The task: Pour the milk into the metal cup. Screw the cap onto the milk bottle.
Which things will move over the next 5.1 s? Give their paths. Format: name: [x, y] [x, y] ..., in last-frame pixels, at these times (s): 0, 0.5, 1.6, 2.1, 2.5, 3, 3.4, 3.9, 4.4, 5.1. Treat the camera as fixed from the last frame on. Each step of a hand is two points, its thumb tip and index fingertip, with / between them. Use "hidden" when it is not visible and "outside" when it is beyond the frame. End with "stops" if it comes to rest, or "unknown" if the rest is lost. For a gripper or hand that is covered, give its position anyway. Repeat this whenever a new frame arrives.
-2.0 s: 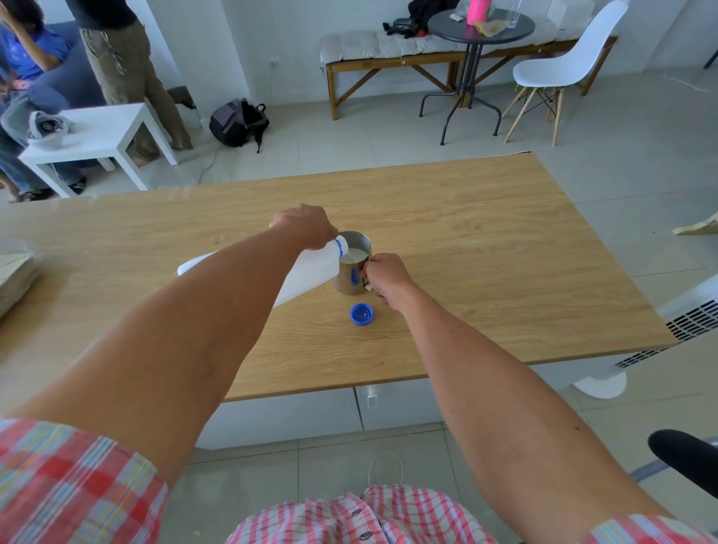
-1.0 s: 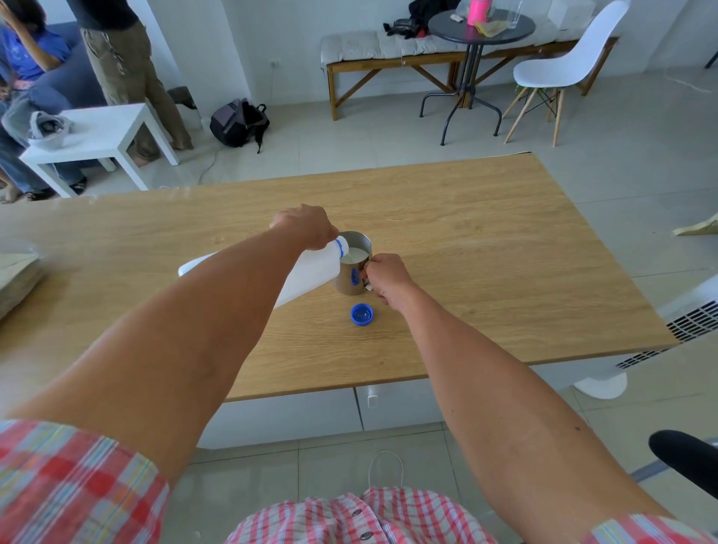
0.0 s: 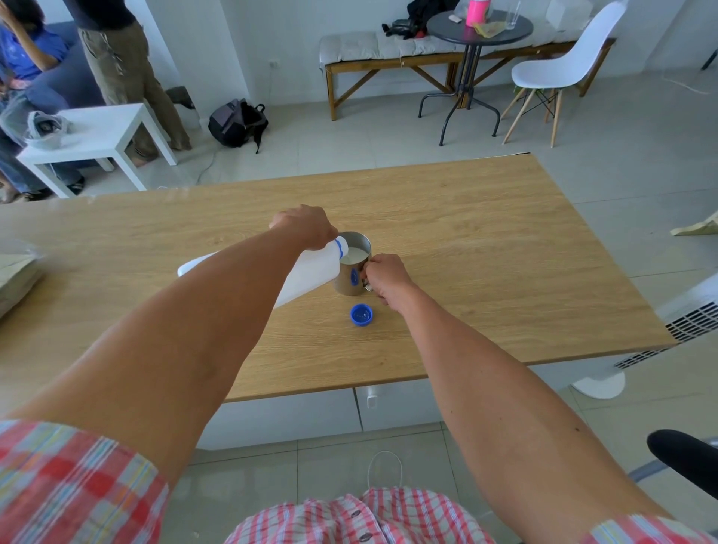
blue bottle cap: [361, 314] [361, 314] [360, 314] [348, 290] [283, 229] [258, 228] [256, 228] [251, 228] [259, 227] [243, 227]
left hand: [327, 229]/[311, 238] [321, 231]/[306, 243] [243, 245]/[248, 275] [236, 254]/[251, 287] [243, 265]/[245, 283] stops
right hand: [373, 271]/[364, 272] [374, 271]/[364, 272] [349, 323]/[368, 307] [339, 299]/[348, 286] [286, 249]/[286, 228] [279, 236]/[243, 224] [275, 244]/[250, 226] [244, 242]/[274, 223] [286, 232]/[240, 235] [236, 227]/[257, 221]

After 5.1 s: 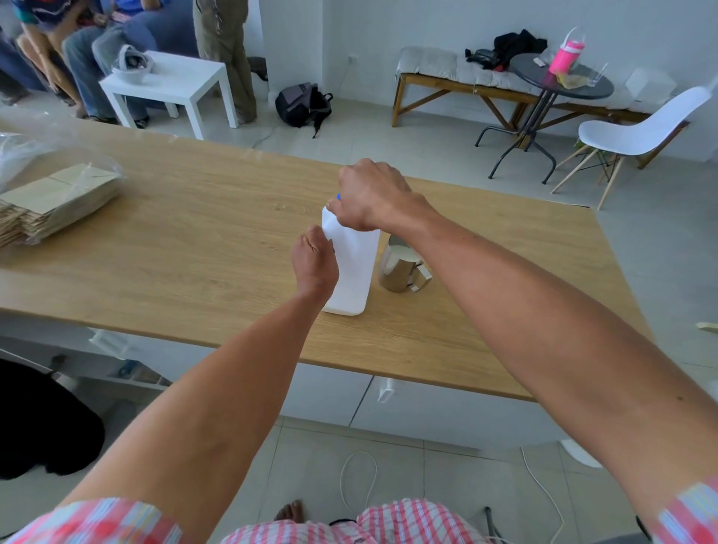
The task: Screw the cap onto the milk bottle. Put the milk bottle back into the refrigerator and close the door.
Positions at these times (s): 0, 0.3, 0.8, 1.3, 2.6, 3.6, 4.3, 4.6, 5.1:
white plastic milk bottle: [350, 259] [350, 259] [349, 259] [348, 263] outside hidden hidden hidden hidden
blue bottle cap: [341, 200] [346, 198] [352, 206] [352, 208] outside hidden hidden hidden hidden
left hand: [313, 237]/[320, 250] [315, 234]/[322, 251] [329, 216]/[317, 250] [327, 229]/[316, 253] outside unknown
right hand: [332, 198]/[354, 197] [335, 195]/[361, 201] [407, 248]/[396, 264] [370, 274]/[347, 274] outside unknown

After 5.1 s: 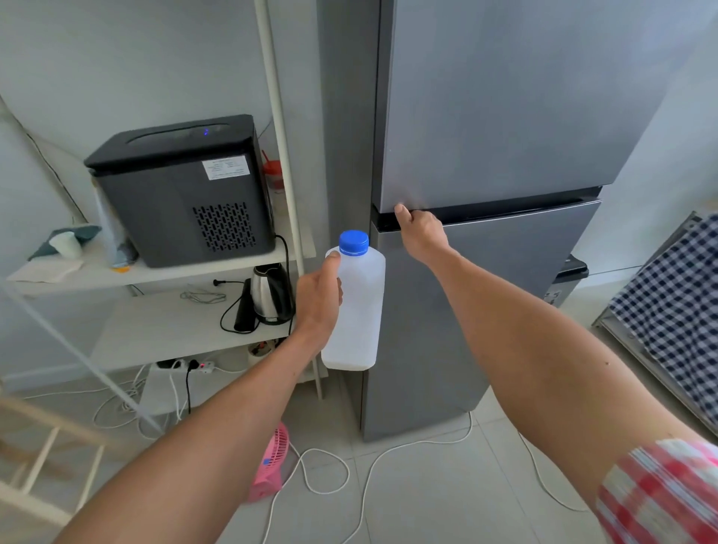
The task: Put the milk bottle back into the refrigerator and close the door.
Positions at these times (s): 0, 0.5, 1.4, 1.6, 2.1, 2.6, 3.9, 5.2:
white plastic milk bottle: [356, 306] [357, 311] [438, 344] [456, 351] [478, 375] [490, 387] hidden hidden
blue bottle cap: [353, 242] [355, 247] [427, 285] [430, 301] [471, 336] [507, 353] hidden hidden
gray lower refrigerator door: [462, 322] [468, 330] [541, 390] [552, 378] [556, 353] [558, 360] [474, 335] [471, 316]
left hand: [339, 256]/[323, 291] [340, 261]/[323, 293] [413, 295]/[424, 313] [424, 311]/[441, 320] [458, 348]/[464, 358] [475, 379]/[480, 387] [391, 245]/[397, 255] [405, 260]/[388, 234]
right hand: [403, 204]/[402, 231] [409, 213]/[424, 238] [616, 319]/[642, 328] [628, 317]/[648, 324] [611, 306]/[630, 315] [609, 305]/[623, 314] [476, 255]/[488, 243] [452, 263]/[458, 220]

